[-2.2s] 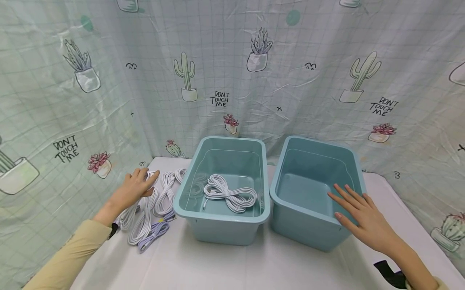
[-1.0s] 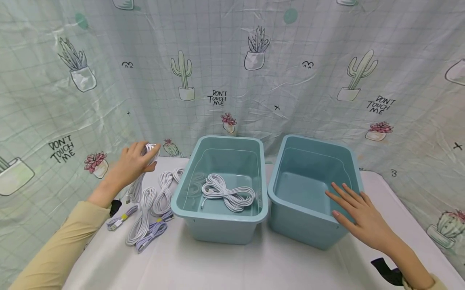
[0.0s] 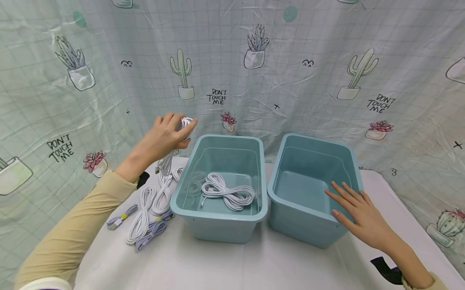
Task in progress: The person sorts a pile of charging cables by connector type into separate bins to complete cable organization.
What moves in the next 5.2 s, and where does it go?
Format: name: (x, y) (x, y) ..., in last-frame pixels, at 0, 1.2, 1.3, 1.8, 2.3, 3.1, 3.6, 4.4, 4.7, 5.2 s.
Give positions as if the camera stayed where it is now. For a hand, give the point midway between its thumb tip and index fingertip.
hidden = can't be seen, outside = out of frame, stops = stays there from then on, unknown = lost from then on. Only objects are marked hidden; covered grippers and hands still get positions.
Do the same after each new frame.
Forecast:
white coiled cable bundle: (173, 145) (214, 139) (217, 137) (223, 144) (216, 188) stops
left hand: (191, 131) (233, 124) (237, 121) (243, 125) (232, 133) (205, 138) (184, 142) (156, 163) (149, 177) (145, 198)

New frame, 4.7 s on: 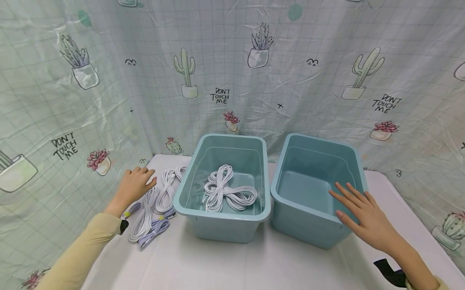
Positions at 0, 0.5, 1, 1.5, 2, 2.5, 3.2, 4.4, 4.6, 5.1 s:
white coiled cable bundle: (146, 215) (146, 215) (146, 215) (145, 214) (140, 210) (141, 202) (147, 191) (159, 164) (161, 162) (168, 153)
left hand: (152, 176) (148, 197) (148, 204) (148, 204) (146, 199) (147, 192) (153, 185) (165, 163) (166, 159) (175, 148)

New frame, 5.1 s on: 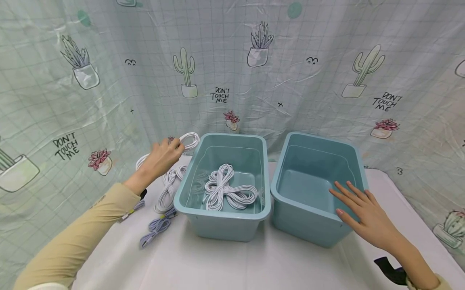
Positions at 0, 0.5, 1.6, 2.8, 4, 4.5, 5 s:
white coiled cable bundle: (168, 151) (184, 142) (218, 141) (218, 177) stops
left hand: (176, 148) (193, 139) (225, 136) (203, 143) (164, 153) (160, 166) (161, 180)

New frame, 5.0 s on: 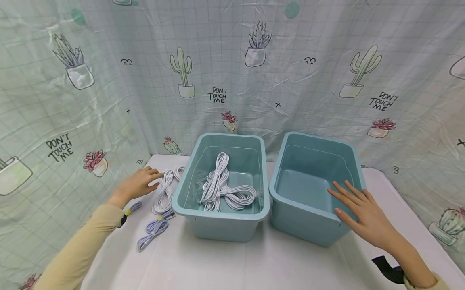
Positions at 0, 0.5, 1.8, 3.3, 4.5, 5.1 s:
white coiled cable bundle: (165, 192) (164, 192) (153, 188) (145, 169) (152, 152) (178, 146)
left hand: (158, 181) (162, 188) (155, 190) (153, 169) (159, 153) (184, 147)

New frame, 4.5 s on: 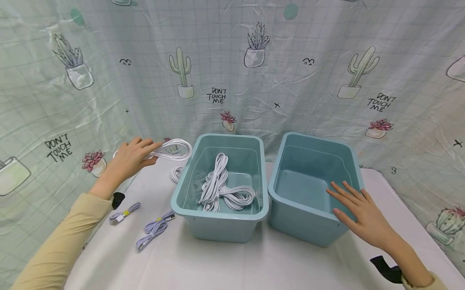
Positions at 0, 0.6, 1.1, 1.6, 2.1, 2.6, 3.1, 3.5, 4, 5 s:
white coiled cable bundle: (151, 152) (177, 146) (199, 147) (216, 151) (221, 158) (226, 191) stops
left hand: (158, 153) (183, 147) (204, 149) (220, 155) (224, 162) (220, 167) (220, 164) (204, 155) (177, 152) (170, 173)

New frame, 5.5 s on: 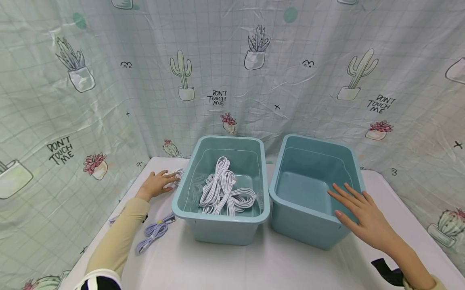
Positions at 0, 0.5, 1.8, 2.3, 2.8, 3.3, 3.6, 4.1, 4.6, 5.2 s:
white coiled cable bundle: (177, 177) (171, 182) (165, 192) (162, 190) (158, 181) (157, 171) (155, 168) (151, 160) (153, 151) (177, 149)
left hand: (174, 184) (169, 190) (169, 195) (162, 192) (158, 185) (156, 175) (154, 171) (150, 162) (152, 154) (178, 152)

